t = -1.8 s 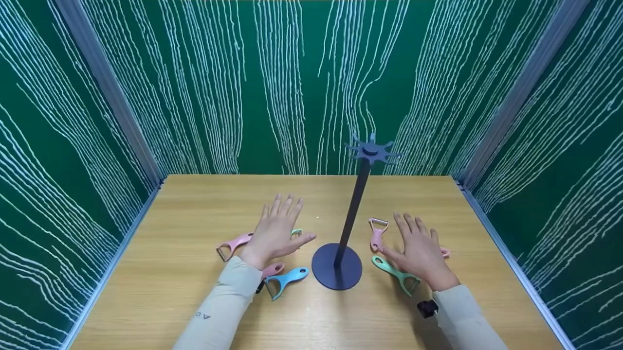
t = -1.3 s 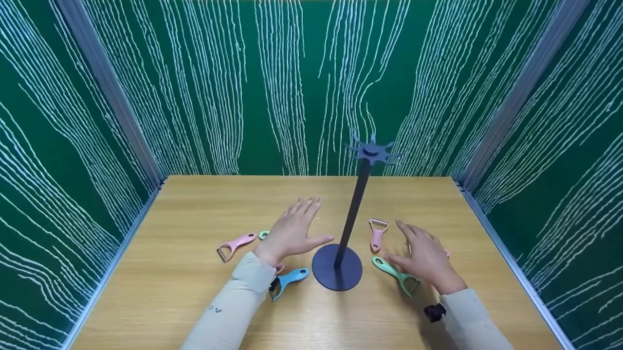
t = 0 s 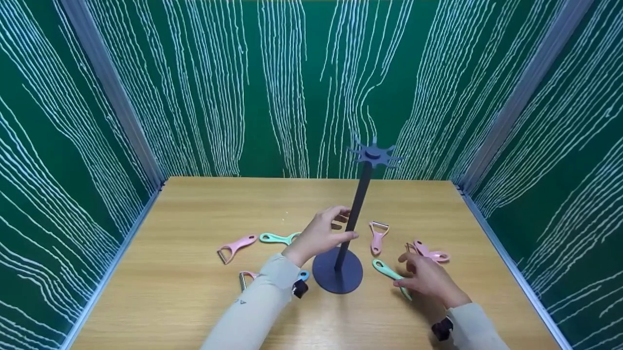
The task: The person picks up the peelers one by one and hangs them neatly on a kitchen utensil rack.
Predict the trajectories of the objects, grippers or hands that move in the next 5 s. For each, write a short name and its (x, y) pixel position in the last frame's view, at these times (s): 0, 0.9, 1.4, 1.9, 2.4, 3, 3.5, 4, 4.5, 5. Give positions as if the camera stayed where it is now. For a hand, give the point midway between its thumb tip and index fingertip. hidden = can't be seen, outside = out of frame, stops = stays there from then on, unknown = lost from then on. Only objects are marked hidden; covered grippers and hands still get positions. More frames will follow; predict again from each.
mint green peeler: (394, 275) (394, 276) (394, 275) (398, 262) (400, 245) (403, 229) (408, 215) (415, 203) (420, 191) (419, 182)
right hand: (407, 271) (405, 278) (407, 278) (410, 264) (411, 245) (414, 229) (419, 216) (426, 204) (430, 191) (430, 184)

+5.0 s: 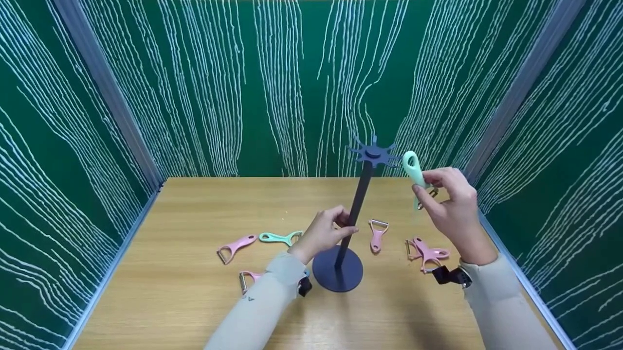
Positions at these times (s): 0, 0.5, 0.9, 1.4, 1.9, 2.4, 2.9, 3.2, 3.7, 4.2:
mint green peeler: (418, 178) (410, 175) (400, 179) (394, 184) stops
right hand: (429, 180) (421, 177) (411, 180) (405, 187) (404, 188) (419, 192) (427, 199) (429, 205) (432, 212) (436, 221)

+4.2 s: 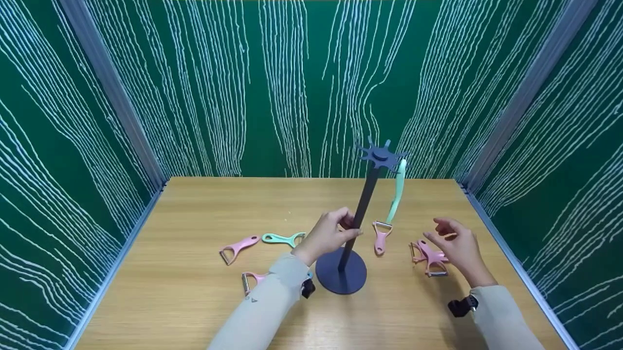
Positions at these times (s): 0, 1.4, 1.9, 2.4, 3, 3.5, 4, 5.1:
pink peeler: (432, 257) (429, 255) (429, 255) (432, 254) (435, 240) (431, 230) (426, 219) (426, 197)
right hand: (441, 224) (439, 250) (439, 253) (446, 254) (446, 238) (442, 228) (438, 217) (438, 195)

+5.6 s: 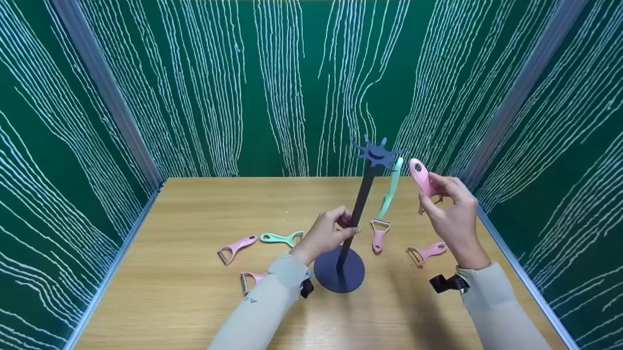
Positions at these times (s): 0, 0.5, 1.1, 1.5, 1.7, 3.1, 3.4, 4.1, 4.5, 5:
pink peeler: (424, 185) (426, 174) (417, 168) (409, 167) (407, 168) (400, 180) stops
right hand: (437, 181) (438, 170) (429, 165) (422, 164) (419, 166) (411, 182) (413, 181) (427, 186) (429, 195) (420, 209)

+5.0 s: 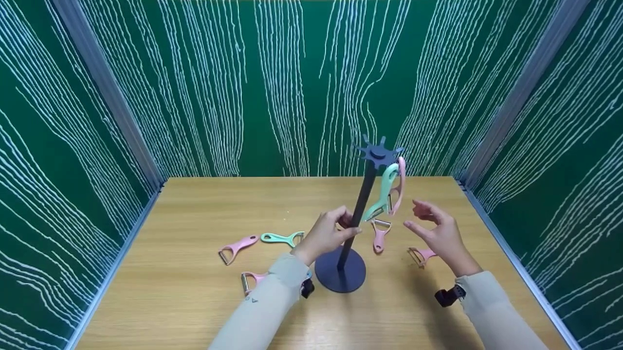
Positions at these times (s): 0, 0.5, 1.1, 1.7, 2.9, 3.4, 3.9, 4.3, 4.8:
right hand: (421, 210) (419, 221) (433, 225) (450, 226) (453, 247) (449, 250) (446, 247) (444, 243) (438, 238)

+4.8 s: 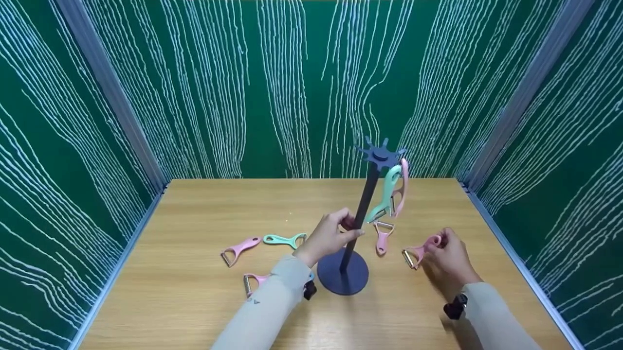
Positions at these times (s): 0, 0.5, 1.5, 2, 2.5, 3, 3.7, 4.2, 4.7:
pink peeler: (422, 251) (416, 253) (406, 258) (411, 249) (412, 243) (415, 234) (413, 219) (415, 206) (415, 190)
right hand: (441, 241) (432, 244) (418, 251) (420, 245) (424, 239) (428, 229) (423, 212) (426, 199) (428, 184)

